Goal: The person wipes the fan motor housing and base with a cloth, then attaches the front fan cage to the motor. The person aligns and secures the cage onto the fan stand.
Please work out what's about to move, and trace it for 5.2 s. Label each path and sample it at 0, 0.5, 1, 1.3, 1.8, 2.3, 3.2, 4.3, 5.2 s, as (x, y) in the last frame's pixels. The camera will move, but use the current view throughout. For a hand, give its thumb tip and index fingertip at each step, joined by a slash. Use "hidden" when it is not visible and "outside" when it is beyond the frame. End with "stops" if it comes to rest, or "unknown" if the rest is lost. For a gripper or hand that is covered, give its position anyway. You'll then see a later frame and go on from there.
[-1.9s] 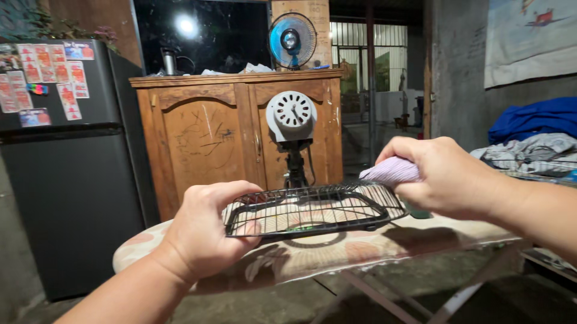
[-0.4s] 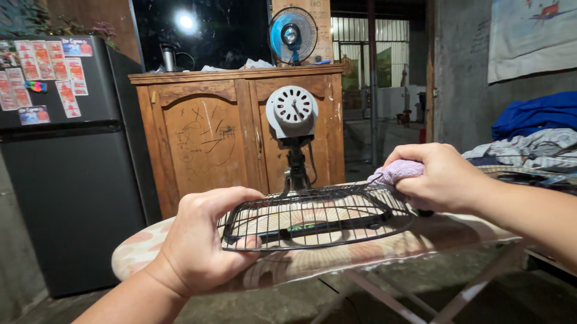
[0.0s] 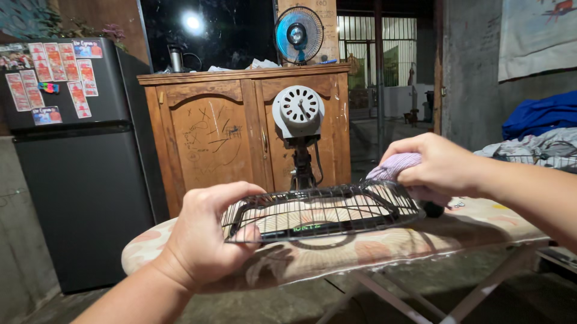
black wire fan cage: (320, 212) (321, 212) (324, 211) (325, 207) (324, 211) (327, 226) (334, 215) (341, 195) (289, 152)
lilac cloth: (395, 168) (401, 169) (376, 169) (401, 164) (408, 163) (414, 186) (402, 174) (374, 155) (416, 113)
left hand: (260, 231)/(264, 196) (265, 232)/(265, 198) (264, 240)/(268, 200) (260, 226)/(265, 197) (266, 231)/(265, 199) (270, 247)/(269, 203) (294, 241)/(288, 203) (326, 209)/(309, 204) (199, 147)/(213, 148)
right hand: (396, 179)/(382, 176) (399, 177)/(390, 166) (381, 177)/(366, 171) (399, 175)/(383, 172) (433, 175)/(403, 149) (432, 204)/(397, 176) (393, 194)/(393, 159) (382, 181)/(369, 144) (418, 127)/(409, 77)

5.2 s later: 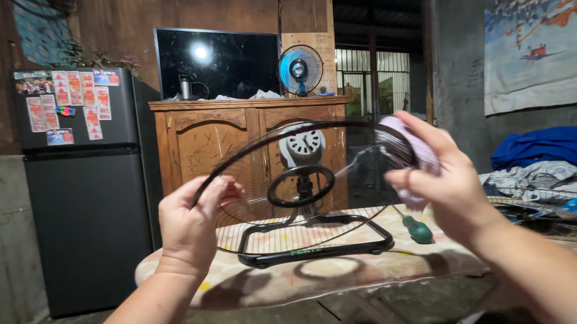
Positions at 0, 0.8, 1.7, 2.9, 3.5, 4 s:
black wire fan cage: (301, 187) (293, 194) (282, 172) (305, 162) (303, 187) (300, 183)
lilac cloth: (410, 157) (376, 132) (369, 119) (380, 245) (376, 237) (373, 234)
left hand: (223, 180)/(234, 181) (234, 165)/(234, 156) (220, 125)/(226, 130) (235, 180)/(251, 183) (240, 209)/(258, 207) (231, 204)/(251, 209)
right hand: (412, 169)/(404, 127) (369, 157)/(362, 128) (357, 131)/(354, 115) (363, 214)/(358, 226) (372, 202)/(353, 218) (372, 210)/(350, 211)

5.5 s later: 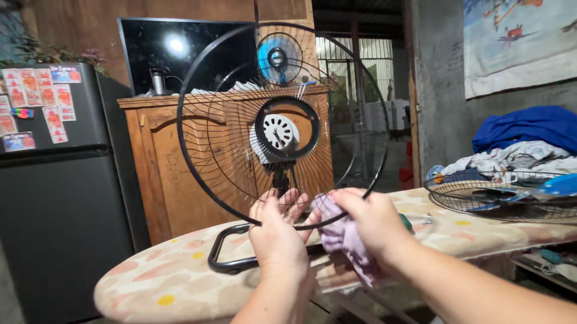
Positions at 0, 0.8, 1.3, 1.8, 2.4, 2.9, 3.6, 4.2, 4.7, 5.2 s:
black wire fan cage: (285, 128) (268, 119) (277, 131) (279, 133) stops
lilac cloth: (343, 232) (349, 204) (331, 227) stops
left hand: (269, 195)/(277, 193) (194, 143)/(201, 140) (212, 153)/(230, 154) (214, 154)/(229, 156) (217, 147)/(218, 146) (217, 140)/(218, 143) (240, 185)/(239, 183) (234, 179)/(239, 180) stops
right hand: (337, 196)/(325, 208) (351, 160)/(336, 169) (320, 204)/(317, 211) (319, 205)/(316, 209) (323, 207)/(319, 212) (329, 182)/(317, 206) (325, 188)/(307, 216) (325, 187)/(307, 215) (324, 188)/(307, 214) (326, 190)/(312, 210)

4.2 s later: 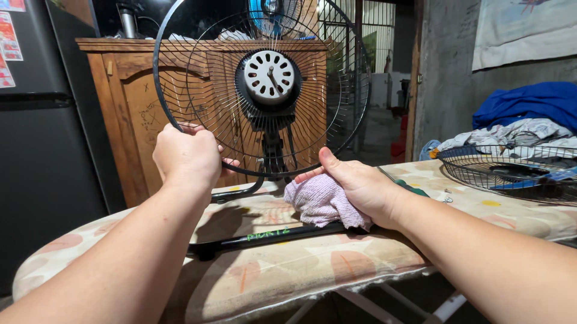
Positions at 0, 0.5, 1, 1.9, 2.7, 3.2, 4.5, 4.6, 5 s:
lilac cloth: (325, 202) (324, 200) (325, 196) (325, 197) (426, 129) (414, 164) stops
left hand: (202, 131)/(209, 134) (202, 136)/(203, 131) (205, 136)/(205, 136) (246, 148)/(270, 157) (252, 153)/(274, 158) stops
right hand: (322, 149)/(296, 183) (321, 149)/(296, 182) (323, 152)/(303, 177) (321, 152)/(303, 177) (420, 116)/(428, 98) (404, 141)/(400, 144) (447, 195)/(445, 194) (447, 195)/(445, 195) (448, 191)/(448, 191)

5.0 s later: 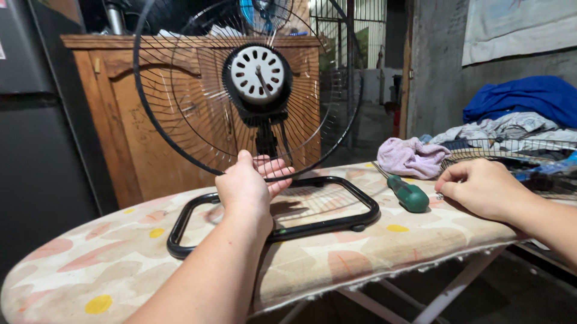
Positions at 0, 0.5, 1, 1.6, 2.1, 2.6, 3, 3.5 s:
small metal screw: (438, 190) (376, 140) (322, 174) (319, 178) (279, 115) (252, 103) stops
right hand: (439, 186)/(439, 186) (380, 145)/(374, 140) (331, 179)/(327, 173) (327, 184)/(328, 174) (293, 116)/(290, 115) (263, 108)/(264, 105) (266, 108)/(268, 105) (267, 107)/(274, 104)

